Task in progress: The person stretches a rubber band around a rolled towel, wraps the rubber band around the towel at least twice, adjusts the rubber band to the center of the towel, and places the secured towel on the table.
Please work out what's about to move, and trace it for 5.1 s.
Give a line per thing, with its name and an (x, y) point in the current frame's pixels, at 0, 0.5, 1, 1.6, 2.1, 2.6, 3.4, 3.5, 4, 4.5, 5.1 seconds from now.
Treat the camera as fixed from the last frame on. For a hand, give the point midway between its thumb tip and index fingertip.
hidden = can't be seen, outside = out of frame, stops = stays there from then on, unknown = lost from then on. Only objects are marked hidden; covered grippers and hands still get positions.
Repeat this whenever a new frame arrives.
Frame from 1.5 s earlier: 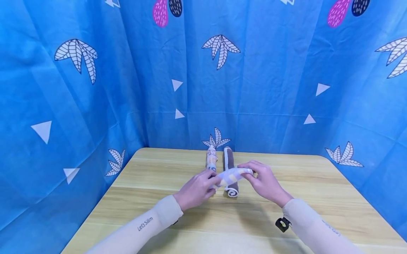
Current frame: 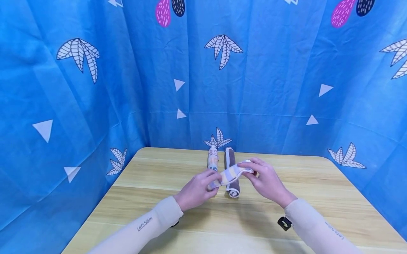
rolled lavender striped towel: (220, 181) (220, 182) (214, 181) (197, 173) (189, 172) (185, 172) (186, 172) (186, 172) (187, 173) (188, 171) (188, 170)
thin tan rubber band: hidden hidden (213, 180) (199, 169) (190, 167) (187, 168) (188, 168) (188, 168) hidden hidden hidden
left hand: (218, 187) (215, 188) (212, 182) (195, 169) (186, 167) (183, 167) (183, 165) (182, 164) (186, 164) (201, 168) (194, 168)
right hand: (238, 171) (237, 172) (240, 165) (242, 171) (242, 175) (242, 178) (243, 180) (243, 181) (242, 181) (244, 186) (245, 190)

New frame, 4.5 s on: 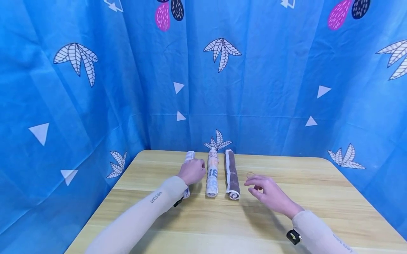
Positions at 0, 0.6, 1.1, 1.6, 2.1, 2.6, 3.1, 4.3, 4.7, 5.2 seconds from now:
rolled lavender striped towel: (188, 174) (186, 172) (184, 167) (186, 166) (191, 162) stops
left hand: (201, 170) (194, 171) (193, 168) (199, 165) (211, 162) (213, 161) (213, 161) (220, 154) (222, 159) (223, 164)

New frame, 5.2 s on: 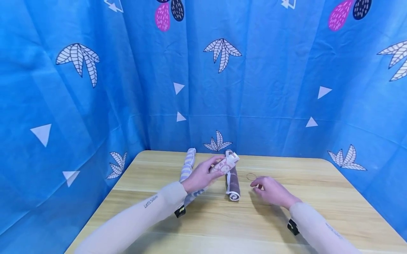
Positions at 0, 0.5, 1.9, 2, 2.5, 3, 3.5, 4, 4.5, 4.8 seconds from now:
rolled pastel printed towel: (213, 176) (216, 180) (217, 184) (217, 184) (217, 184) (218, 184) (218, 185) (220, 185) (221, 186) (223, 187)
thin tan rubber band: (251, 176) (251, 178) (253, 187) (253, 190) (251, 188) (248, 183) (248, 181) (245, 180) (242, 177) (237, 179)
left hand: (222, 165) (222, 177) (221, 182) (221, 183) (221, 183) (222, 184) (221, 183) (224, 184) (227, 184) (229, 186)
right hand: (250, 189) (250, 181) (253, 190) (254, 193) (252, 191) (245, 180) (242, 179) (239, 182) (236, 178) (231, 181)

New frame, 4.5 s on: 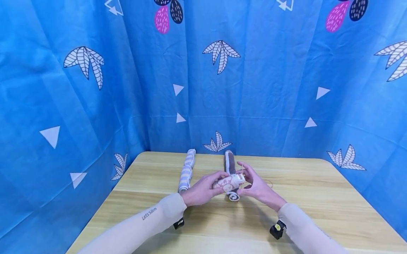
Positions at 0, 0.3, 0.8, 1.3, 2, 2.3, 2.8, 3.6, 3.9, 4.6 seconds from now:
rolled pastel printed towel: (220, 186) (222, 186) (224, 187) (220, 187) (211, 202) (214, 207) (212, 205) (211, 206) (211, 206) (207, 202)
thin tan rubber band: (240, 176) (235, 178) (230, 183) (226, 183) (232, 186) (238, 182) (242, 179) (229, 190) stops
left hand: (226, 184) (227, 185) (230, 187) (223, 183) (223, 183) (225, 188) (224, 185) (225, 192) (225, 189) (222, 186)
right hand: (235, 177) (230, 180) (226, 182) (226, 181) (233, 189) (244, 170) (239, 174) (227, 192) stops

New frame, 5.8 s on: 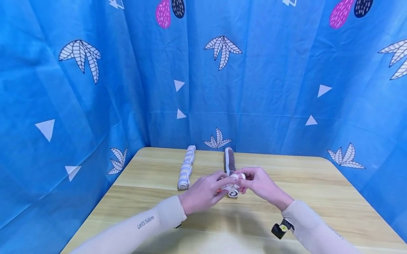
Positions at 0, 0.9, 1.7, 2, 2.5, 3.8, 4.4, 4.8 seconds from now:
rolled pastel printed towel: (223, 188) (229, 189) (223, 189) (228, 188) (231, 186) (214, 191) (218, 193) (218, 190)
thin tan rubber band: (233, 183) (232, 187) (231, 184) hidden hidden (226, 184) (226, 186) (225, 187)
left hand: (231, 188) (224, 197) (226, 190) (229, 190) (225, 196) (226, 187) (223, 195) (222, 191)

